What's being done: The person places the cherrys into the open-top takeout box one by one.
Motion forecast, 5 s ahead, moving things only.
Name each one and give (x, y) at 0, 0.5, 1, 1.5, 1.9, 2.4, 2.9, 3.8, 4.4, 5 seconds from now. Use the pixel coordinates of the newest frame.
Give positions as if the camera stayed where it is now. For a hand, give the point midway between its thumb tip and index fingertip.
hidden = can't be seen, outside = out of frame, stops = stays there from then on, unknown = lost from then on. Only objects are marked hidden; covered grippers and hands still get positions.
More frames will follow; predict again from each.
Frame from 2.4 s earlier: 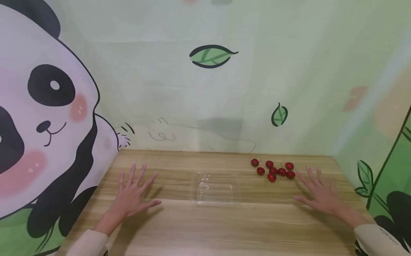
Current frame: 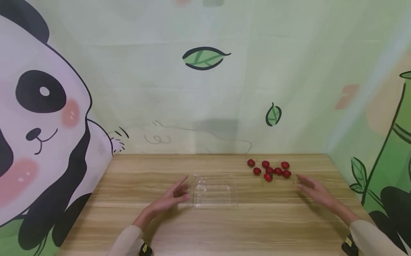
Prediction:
red cherry: (286, 174) (286, 174) (286, 174) (286, 174) (287, 174) (285, 179) (269, 179) (226, 181) (206, 193) (203, 201)
right hand: (288, 176) (286, 175) (286, 174) (283, 175) (284, 176) (283, 176) (268, 174) (229, 175) (210, 186) (205, 194)

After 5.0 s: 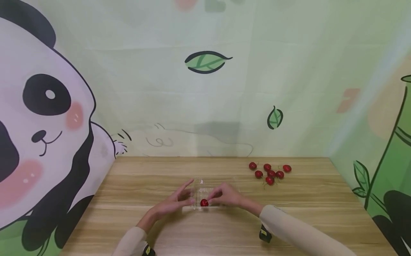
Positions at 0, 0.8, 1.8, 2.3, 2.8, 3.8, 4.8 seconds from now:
red cherry: (279, 174) (279, 174) (279, 174) (279, 174) (279, 174) (282, 182) (255, 181)
right hand: (206, 196) (218, 188) (272, 174) (272, 175) (272, 177) (279, 180) (255, 178)

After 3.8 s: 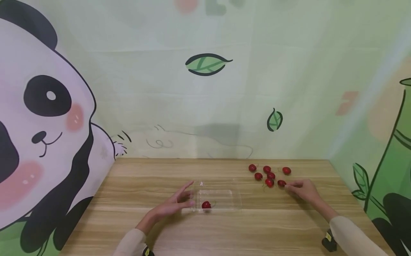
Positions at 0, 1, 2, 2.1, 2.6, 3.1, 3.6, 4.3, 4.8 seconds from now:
red cherry: (281, 183) (255, 183) (220, 189) (216, 190) (204, 197) stops
right hand: (278, 182) (255, 180) (222, 184) (219, 185) (207, 190) (205, 192) (212, 186) (256, 173) (272, 178)

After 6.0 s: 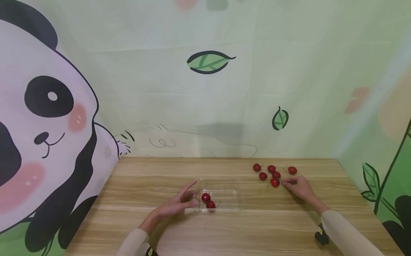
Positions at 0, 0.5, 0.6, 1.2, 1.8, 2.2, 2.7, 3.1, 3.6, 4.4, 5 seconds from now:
red cherry: (276, 175) (279, 178) (280, 178) (278, 176) (262, 175) (242, 180) (223, 180) (212, 185) (205, 189) stops
right hand: (274, 179) (278, 179) (279, 179) (279, 178) (265, 176) (247, 179) (230, 178) (219, 180) (211, 183) (213, 187) (228, 180)

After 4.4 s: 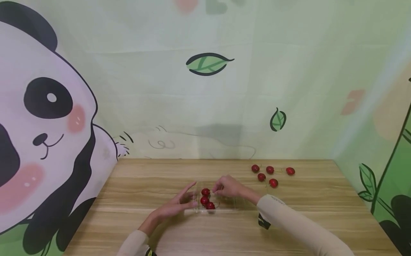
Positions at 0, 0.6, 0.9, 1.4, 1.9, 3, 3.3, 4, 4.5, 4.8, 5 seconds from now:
red cherry: (274, 183) (274, 183) (274, 183) (274, 183) (274, 183) (273, 183) (274, 182) (268, 183) (251, 182) (233, 184) (226, 187)
right hand: (212, 188) (227, 181) (244, 177) (257, 180) (263, 186) (270, 182) (272, 182) (268, 178) (252, 177) (235, 178) (229, 180)

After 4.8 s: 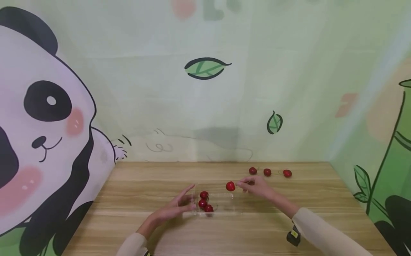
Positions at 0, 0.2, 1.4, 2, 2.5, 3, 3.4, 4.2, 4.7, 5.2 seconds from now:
red cherry: (231, 186) (224, 189) (215, 206) stops
right hand: (233, 180) (227, 182) (216, 198) (221, 193) (242, 182) (259, 180) (258, 180) (258, 182) (260, 182) (255, 181)

